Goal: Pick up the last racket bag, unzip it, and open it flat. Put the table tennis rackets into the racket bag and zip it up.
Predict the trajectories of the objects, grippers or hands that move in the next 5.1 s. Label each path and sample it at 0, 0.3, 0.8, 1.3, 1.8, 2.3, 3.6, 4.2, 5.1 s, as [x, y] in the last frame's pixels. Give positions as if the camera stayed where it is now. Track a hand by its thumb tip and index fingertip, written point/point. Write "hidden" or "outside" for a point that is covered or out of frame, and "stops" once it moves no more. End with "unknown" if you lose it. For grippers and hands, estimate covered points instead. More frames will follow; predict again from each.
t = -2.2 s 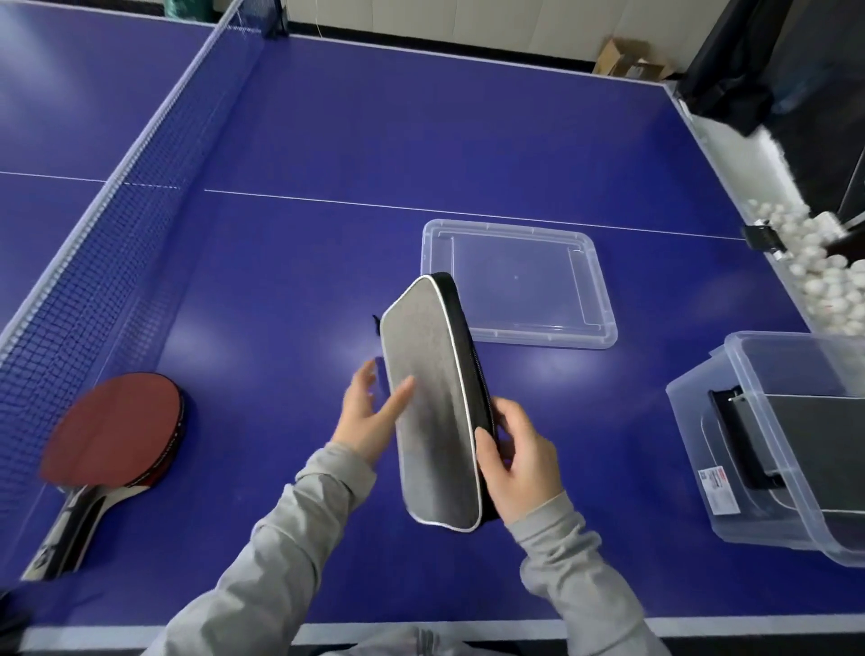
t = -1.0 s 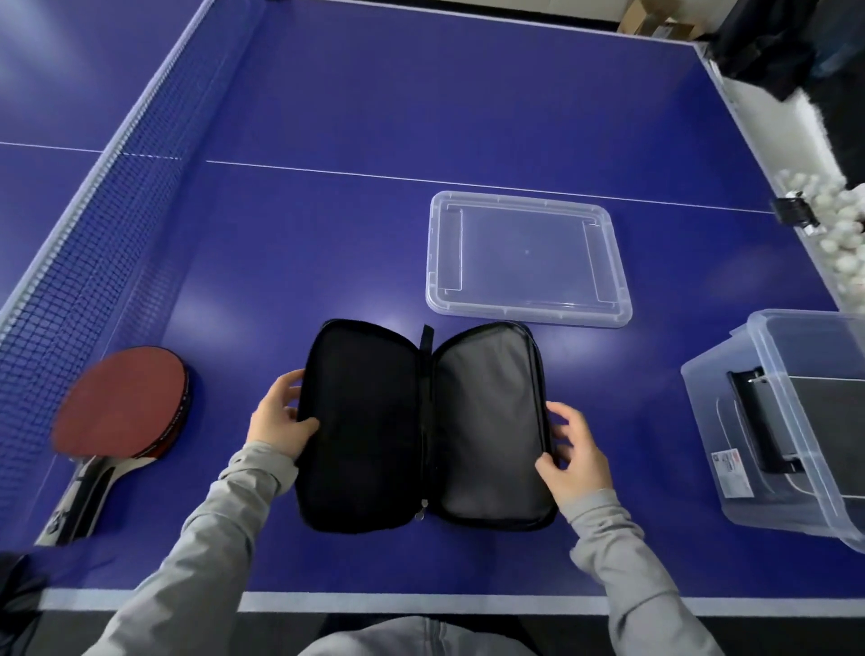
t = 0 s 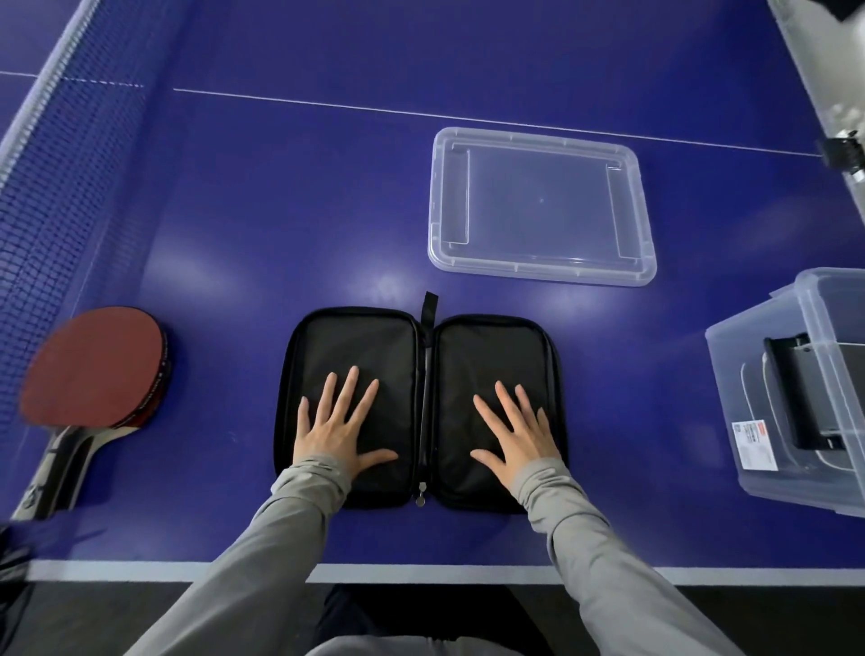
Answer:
stacked red table tennis rackets: [92, 383] [92, 383] [92, 383] [99, 383] [104, 381] [132, 368] [485, 380] [489, 384] [494, 385]
left hand: [397, 450]/[371, 377] [397, 448]/[372, 377] [254, 435]/[209, 405] [113, 460]/[52, 454] [96, 462]/[68, 464] [128, 451]/[106, 458] [497, 454]/[473, 453] [501, 460]/[476, 455] [301, 465]/[278, 454]
right hand: [475, 450]/[477, 396] [472, 448]/[477, 393] [482, 436]/[517, 381] [509, 440]/[545, 391] [482, 433]/[516, 383] [485, 433]/[522, 385] [548, 472]/[558, 420] [548, 473]/[557, 423] [546, 483]/[562, 432]

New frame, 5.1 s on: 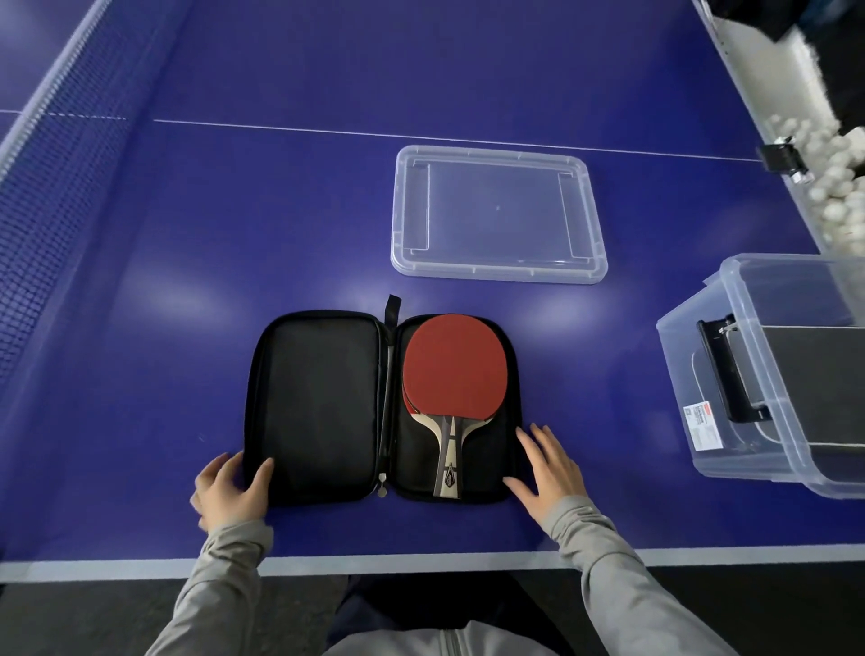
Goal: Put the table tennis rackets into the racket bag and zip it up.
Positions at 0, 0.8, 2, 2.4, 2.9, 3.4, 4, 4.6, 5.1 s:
grey zippered racket bag: [385, 407] [442, 394] [464, 411] [470, 411] [479, 397] [442, 334] [427, 330] [440, 344] [457, 386]
left hand: [267, 462]/[245, 453] [472, 497]/[474, 450] [445, 396]/[415, 386] [453, 399]/[420, 375] [464, 389]/[433, 379] [436, 337]/[394, 351] [411, 328]/[372, 338] [415, 342]/[381, 328] [424, 385]/[405, 337]
right hand: [505, 471]/[520, 422] [467, 407]/[480, 387] [534, 421]/[532, 389] [543, 419]/[537, 385] [564, 420]/[575, 401] [474, 440]/[496, 448] [522, 425]/[534, 438] [559, 377]/[570, 381] [549, 346]/[560, 345]

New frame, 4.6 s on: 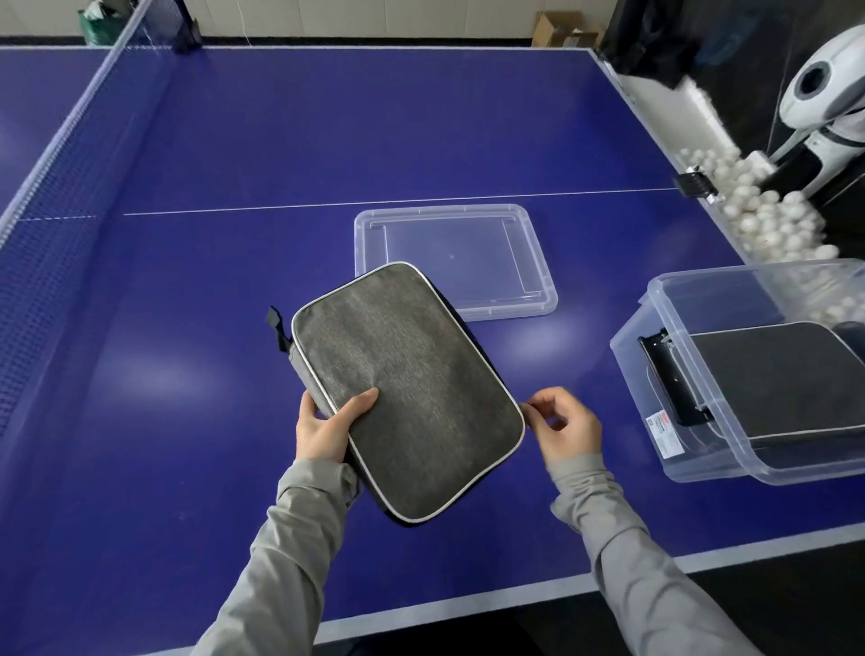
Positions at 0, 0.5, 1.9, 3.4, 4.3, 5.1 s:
grey zippered racket bag: [406, 390] [425, 427] [376, 473] [460, 371] [788, 452] [790, 352]
left hand: [378, 392]/[346, 382] [387, 431]/[368, 388] [364, 463]/[382, 404] [404, 411]/[405, 394] [758, 478]/[733, 398] [800, 363]/[736, 317]
right hand: [518, 406]/[528, 408] [503, 379]/[510, 377] [445, 360]/[442, 353] [544, 439]/[585, 411] outside outside

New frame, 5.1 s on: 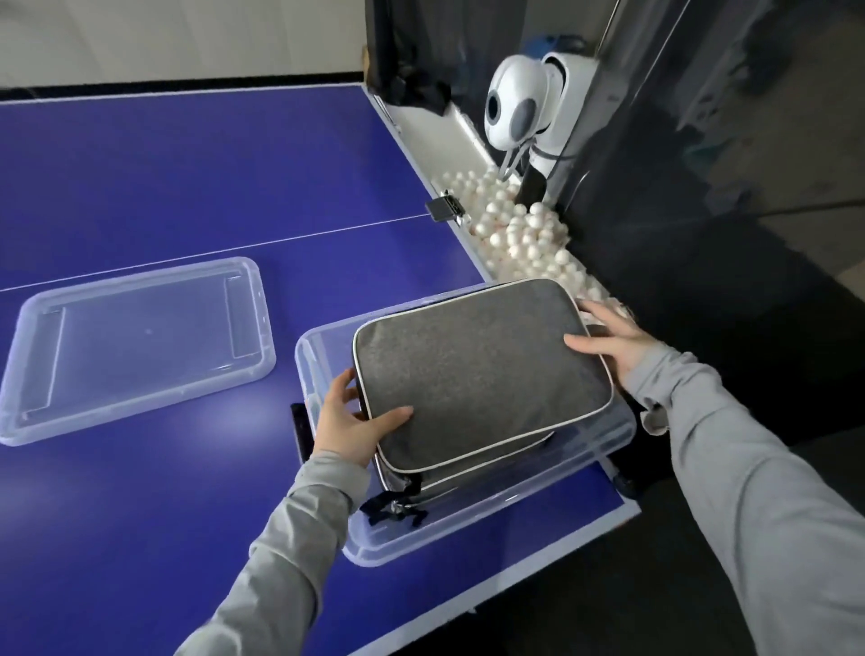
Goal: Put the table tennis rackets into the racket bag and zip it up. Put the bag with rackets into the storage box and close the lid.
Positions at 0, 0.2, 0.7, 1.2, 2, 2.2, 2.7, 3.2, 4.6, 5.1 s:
grey zippered racket bag: [480, 376] [464, 390] [460, 406] [462, 406] [459, 397] stops
clear plastic lid: [142, 345] [142, 345] [142, 345] [142, 345] [142, 345] [142, 345] [142, 345] [153, 340] [253, 272] [445, 361]
left hand: [408, 412]/[364, 368] [409, 427]/[357, 389] [415, 436]/[360, 404] [417, 439]/[357, 411] [140, 404]/[80, 377] [30, 422]/outside [19, 392]/outside [63, 392]/[4, 384] [135, 344]/[28, 319] [377, 434]/[282, 417]
right hand: [561, 340]/[560, 304] [534, 353]/[534, 321] [527, 378]/[529, 346] [523, 392]/[531, 346] [304, 321]/[312, 284] [242, 321]/[263, 285] [240, 325]/[269, 303] [247, 344]/[277, 320] [385, 285]/[416, 242] [562, 361]/[580, 319]

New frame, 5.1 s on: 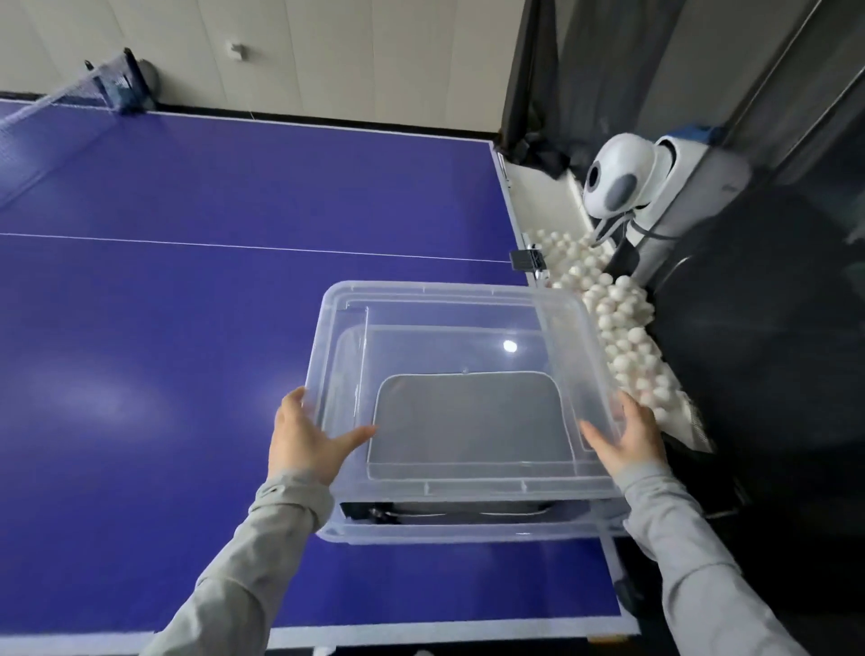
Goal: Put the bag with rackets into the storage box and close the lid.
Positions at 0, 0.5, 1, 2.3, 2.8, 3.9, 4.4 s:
clear plastic lid: [462, 388] [471, 415] [471, 422] [472, 434] stops
left hand: [374, 428]/[305, 386] [383, 455]/[320, 413] [386, 458]/[323, 415] [359, 432]/[295, 406] [373, 420]/[329, 425] [381, 437]/[322, 399] [380, 436]/[326, 398]
right hand: [580, 427]/[615, 393] [587, 456]/[620, 425] [588, 464]/[621, 435] [596, 442]/[630, 420] [574, 421]/[598, 432] [578, 430]/[619, 410] [577, 431]/[617, 412]

